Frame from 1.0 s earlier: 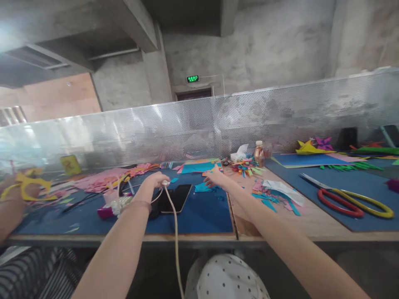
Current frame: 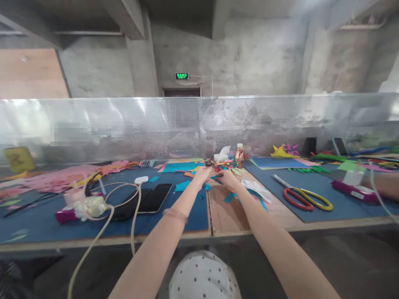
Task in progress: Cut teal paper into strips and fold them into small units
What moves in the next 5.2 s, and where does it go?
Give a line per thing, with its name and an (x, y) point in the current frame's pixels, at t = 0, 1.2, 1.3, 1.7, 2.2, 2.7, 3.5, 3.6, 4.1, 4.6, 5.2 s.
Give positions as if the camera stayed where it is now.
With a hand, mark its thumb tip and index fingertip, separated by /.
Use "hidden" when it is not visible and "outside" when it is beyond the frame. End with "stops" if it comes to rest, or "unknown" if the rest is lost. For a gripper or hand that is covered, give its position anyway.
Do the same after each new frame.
right hand: (214, 176)/(214, 176) (212, 169)/(210, 168) (211, 170)/(210, 169) (211, 171)/(210, 172) (213, 169)/(211, 169) (212, 171)/(210, 170) (212, 169)/(210, 170) (212, 169)/(210, 170) stops

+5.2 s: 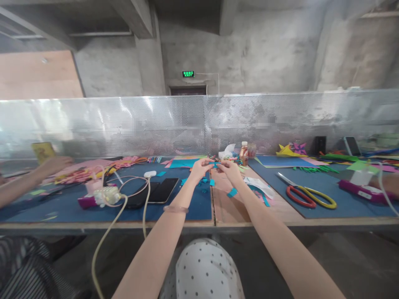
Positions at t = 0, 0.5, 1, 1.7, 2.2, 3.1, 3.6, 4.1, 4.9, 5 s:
small teal paper piece: (215, 164) (215, 165) (216, 165) (216, 166) (215, 166) (224, 162) (229, 163) (225, 173) (227, 176) (227, 176)
left hand: (214, 164)/(214, 162) (214, 164)/(215, 162) (213, 162)/(214, 162) (213, 163)/(215, 163) (215, 164)/(215, 162) (223, 161)/(224, 160) (228, 162)/(230, 161) (222, 172)/(223, 171) (223, 175)/(224, 175) (223, 175)/(224, 175)
right hand: (218, 163)/(216, 165) (218, 163)/(217, 165) (218, 163)/(217, 164) (218, 163)/(216, 164) (218, 163)/(217, 163) (227, 160)/(224, 160) (233, 160)/(232, 162) (223, 172)/(226, 178) (223, 174)/(224, 182) (223, 174)/(224, 182)

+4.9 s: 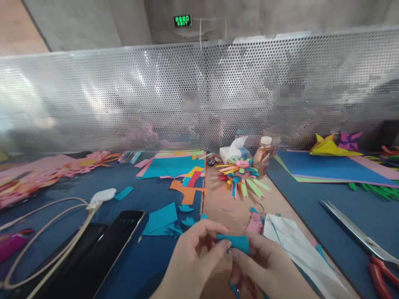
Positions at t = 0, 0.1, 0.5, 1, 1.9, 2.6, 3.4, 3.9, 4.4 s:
small teal paper piece: (234, 243) (233, 242) (233, 242) (230, 240) (229, 249) (233, 242) (237, 263) (235, 260) (233, 247)
left hand: (225, 240)/(226, 234) (225, 241)/(226, 235) (225, 241)/(226, 233) (225, 236)/(223, 225) (229, 260)/(227, 260) (221, 257)/(227, 252) (230, 248)/(240, 271) (236, 266)/(231, 261) (233, 244)/(229, 241)
right hand: (225, 248)/(225, 253) (225, 247)/(226, 251) (223, 245)/(221, 250) (229, 242)/(231, 262) (227, 263)/(220, 274) (231, 243)/(232, 269) (238, 259)/(240, 281) (232, 254)/(228, 246) (238, 244)/(230, 230)

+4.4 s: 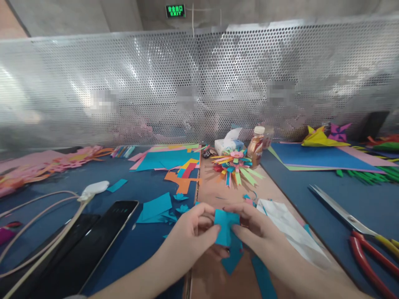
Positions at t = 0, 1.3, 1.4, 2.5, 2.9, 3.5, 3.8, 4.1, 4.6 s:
small teal paper piece: (225, 227) (225, 222) (223, 220) (226, 223) (226, 223) (230, 223) (229, 223) (229, 224) (217, 210)
left hand: (225, 224)/(222, 222) (231, 232)/(226, 228) (228, 226)/(227, 229) (229, 228)/(232, 231) (230, 227)/(234, 233) (229, 227)/(229, 233) (229, 226)/(230, 233) (228, 227)/(229, 234) (216, 215)/(221, 212)
right hand: (230, 224)/(223, 212) (232, 225)/(227, 212) (230, 223)/(228, 225) (227, 220)/(239, 232) (227, 220)/(238, 233) (223, 228)/(230, 234) (223, 227)/(232, 233) (223, 225)/(237, 235) (221, 212)/(231, 225)

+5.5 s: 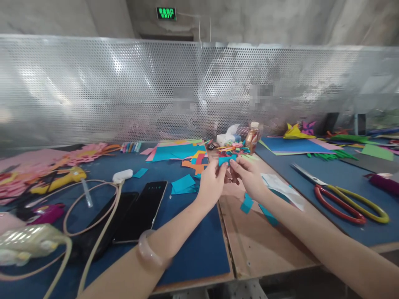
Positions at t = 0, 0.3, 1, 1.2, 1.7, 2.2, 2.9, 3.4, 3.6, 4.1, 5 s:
small teal paper piece: (226, 160) (228, 161) (232, 161) (230, 164) (227, 164) (229, 164) (227, 167) (235, 175) (235, 178) (236, 182) (232, 174)
left hand: (228, 163)/(228, 169) (230, 164)/(230, 167) (230, 166)/(235, 170) (232, 168)/(236, 172) (223, 160)/(224, 166) (224, 159)/(230, 166) (222, 160)/(223, 161) (230, 168)/(233, 166) (231, 170)/(235, 167) (234, 170)/(231, 163) (235, 170)/(230, 165)
right hand: (232, 160)/(234, 172) (232, 162)/(236, 172) (236, 160)/(237, 170) (235, 160)/(232, 161) (233, 166)/(226, 160) (235, 164)/(232, 160) (238, 169)/(232, 172) (245, 162)/(237, 174) (239, 175)/(238, 180) (238, 177)/(238, 180) (240, 178)/(235, 178)

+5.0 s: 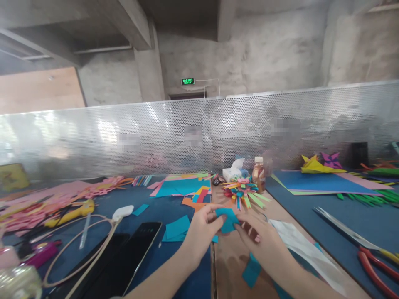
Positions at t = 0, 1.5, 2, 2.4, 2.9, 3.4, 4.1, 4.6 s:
small teal paper piece: (227, 218) (229, 223) (229, 216) (230, 216) (233, 220) (234, 220) (235, 220) (238, 220)
left hand: (229, 215)/(226, 207) (231, 225)/(232, 205) (232, 218)/(229, 217) (232, 220)/(232, 218) (235, 225)/(236, 223) (236, 227)/(238, 222) (234, 228)/(235, 221) (234, 232)/(235, 219)
right hand: (237, 225)/(233, 225) (236, 219)/(241, 235) (237, 222)/(244, 235) (237, 221)/(239, 231) (238, 224)/(241, 234) (240, 225)/(243, 234) (241, 219)/(244, 233) (237, 222)/(245, 238)

